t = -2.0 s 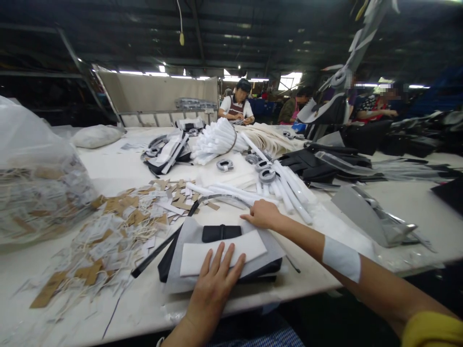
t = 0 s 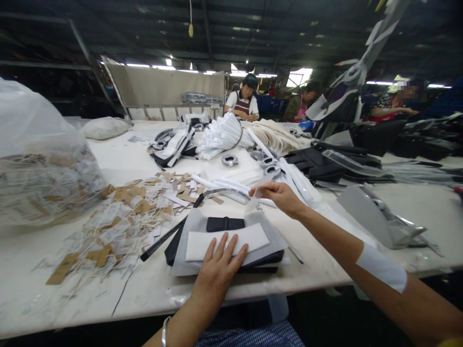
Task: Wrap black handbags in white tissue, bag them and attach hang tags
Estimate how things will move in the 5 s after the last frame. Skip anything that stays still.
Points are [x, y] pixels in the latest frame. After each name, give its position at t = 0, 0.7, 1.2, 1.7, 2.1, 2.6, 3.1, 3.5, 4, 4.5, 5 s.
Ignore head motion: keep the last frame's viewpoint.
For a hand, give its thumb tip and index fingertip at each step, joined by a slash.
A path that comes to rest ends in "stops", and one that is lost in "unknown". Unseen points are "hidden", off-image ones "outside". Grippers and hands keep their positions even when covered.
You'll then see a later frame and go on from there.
white tissue strip: [254, 202] [255, 209] [247, 193] [261, 199] [267, 271] [265, 274] [272, 275] [260, 251] [252, 226] [251, 231] [255, 233]
left hand: [234, 259]/[247, 246] [231, 258]/[246, 244] [232, 258]/[247, 245] [230, 257]/[246, 244] [234, 257]/[246, 243] [248, 274]/[251, 248] [247, 266]/[252, 248] [247, 265]/[252, 246] [246, 263]/[253, 243] [245, 263]/[255, 248] [240, 261]/[250, 242]
right hand: [257, 189]/[251, 193] [258, 203]/[256, 202] [241, 173]/[242, 176] [262, 201]/[254, 201] [277, 266]/[258, 257] [277, 272]/[259, 262] [293, 273]/[272, 251] [261, 257]/[256, 245] [255, 221]/[254, 222] [261, 239]/[253, 239] [265, 253]/[257, 251]

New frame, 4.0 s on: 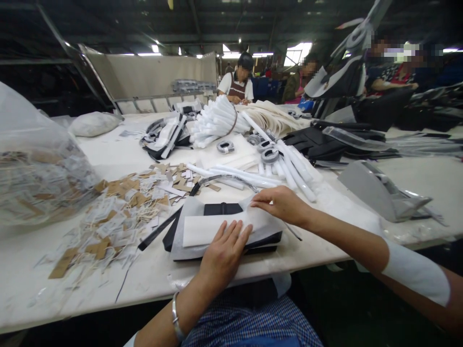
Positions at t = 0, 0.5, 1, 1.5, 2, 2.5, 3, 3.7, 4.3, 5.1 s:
white tissue strip: [250, 210] [247, 215] [252, 216] [254, 215] [255, 219] [252, 216] [278, 278] [280, 299] [276, 300] [264, 243]
left hand: [245, 246]/[251, 227] [244, 246]/[253, 231] [239, 245]/[248, 226] [243, 245]/[257, 228] [247, 249]/[259, 236] [245, 246]/[259, 237] [244, 247]/[259, 236] [245, 248]/[260, 237] [245, 247]/[260, 236] [248, 250]/[258, 241]
right hand: [251, 204]/[251, 205] [258, 221]/[250, 222] [263, 235]/[255, 234] [265, 240]/[257, 238] [271, 246]/[264, 241] [241, 210]/[243, 212] [304, 275]/[283, 267] [288, 311]/[271, 301] [291, 302]/[272, 296] [271, 232]/[257, 231]

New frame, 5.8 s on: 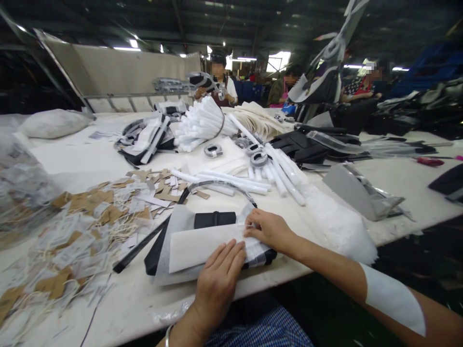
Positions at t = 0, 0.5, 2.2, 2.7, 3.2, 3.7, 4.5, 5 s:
black handbag with tissue and foam pad: [211, 243] [215, 243] hidden hidden [220, 234] [211, 245] stops
white tissue strip: [252, 241] [251, 234] hidden hidden [267, 235] [258, 235] [240, 233] [241, 231]
piece of clear tape: hidden hidden hidden [404, 217] [417, 221] [320, 244] [246, 234] [246, 235]
right hand: [245, 233]/[249, 229] [240, 225]/[242, 211] unknown

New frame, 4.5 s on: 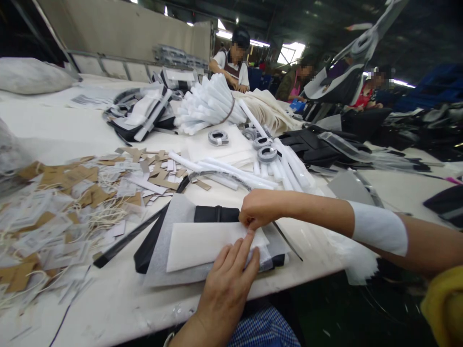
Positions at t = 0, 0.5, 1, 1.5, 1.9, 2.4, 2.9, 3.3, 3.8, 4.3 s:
black handbag with tissue and foam pad: [213, 244] [215, 243] [214, 241] [215, 240] [216, 242] [218, 242] [231, 229] [237, 229] [219, 218] [224, 219]
white tissue strip: [258, 241] [260, 238] [268, 245] [279, 248] [303, 257] [298, 271] [298, 248] [331, 225] stops
left hand: [252, 269]/[258, 251] [253, 269]/[260, 252] [255, 271]/[260, 251] [251, 271]/[260, 251] [247, 269]/[260, 250] [244, 272]/[259, 252] [193, 261]/[219, 242] [204, 265]/[219, 242] [202, 255]/[202, 228] [200, 251]/[210, 230]
right hand: [250, 231]/[250, 227] [246, 234]/[245, 217] [239, 212]/[240, 206] [246, 235]/[230, 208] [238, 215]/[233, 211] [262, 274]/[252, 243] [274, 249]/[264, 230] [256, 285]/[253, 266] [246, 303]/[248, 263] [327, 220]/[319, 209]

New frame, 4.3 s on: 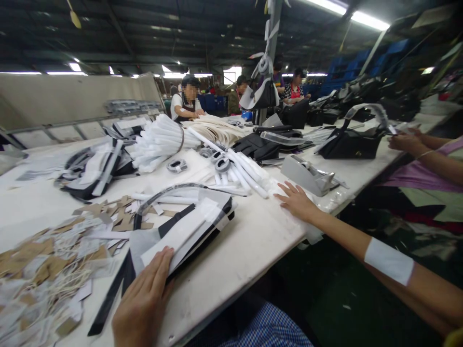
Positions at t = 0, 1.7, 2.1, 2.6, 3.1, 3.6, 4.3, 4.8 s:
black handbag with tissue and foam pad: [184, 236] [175, 223] [193, 226] [198, 251] [203, 259] [204, 257] [205, 253] [204, 257]
white tissue strip: hidden [216, 293] [222, 320] [180, 217] [179, 222] [163, 227] [192, 322] [224, 219]
left hand: [168, 275]/[170, 251] [155, 266]/[146, 243] [174, 270]/[172, 248] [187, 285]/[196, 263] [199, 293]/[209, 268] [199, 293]/[209, 268] [205, 293]/[206, 272] [201, 293]/[208, 267]
right hand: [283, 201]/[275, 195] [186, 261]/[178, 246] [198, 304]/[181, 304] [179, 219]/[182, 216] [170, 218]/[175, 220] [152, 217]/[154, 209] [187, 290]/[181, 294] [208, 213]/[202, 204]

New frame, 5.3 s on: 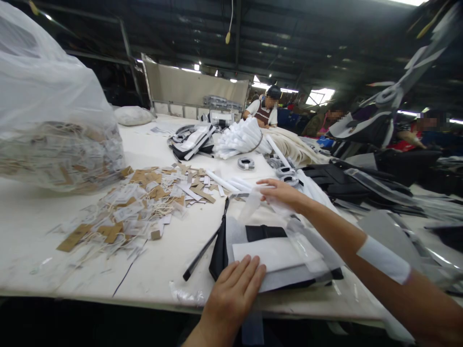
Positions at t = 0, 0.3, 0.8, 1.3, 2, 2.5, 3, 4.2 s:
white tissue strip: [252, 202] [259, 189] [242, 191] [240, 182] [242, 195] [238, 200] [238, 201] [246, 250]
left hand: [254, 284]/[266, 267] [253, 284]/[265, 267] [255, 280]/[264, 267] [257, 275]/[264, 266] [255, 273]/[264, 267] [255, 274]/[263, 267] [253, 281]/[264, 267] [246, 291]/[255, 278]
right hand: [260, 189]/[257, 184] [271, 169]/[261, 173] [245, 185]/[248, 182] [240, 182]/[240, 180] [247, 190]/[238, 189] [235, 191]/[235, 192] [237, 188]/[235, 187] [255, 270]/[243, 264]

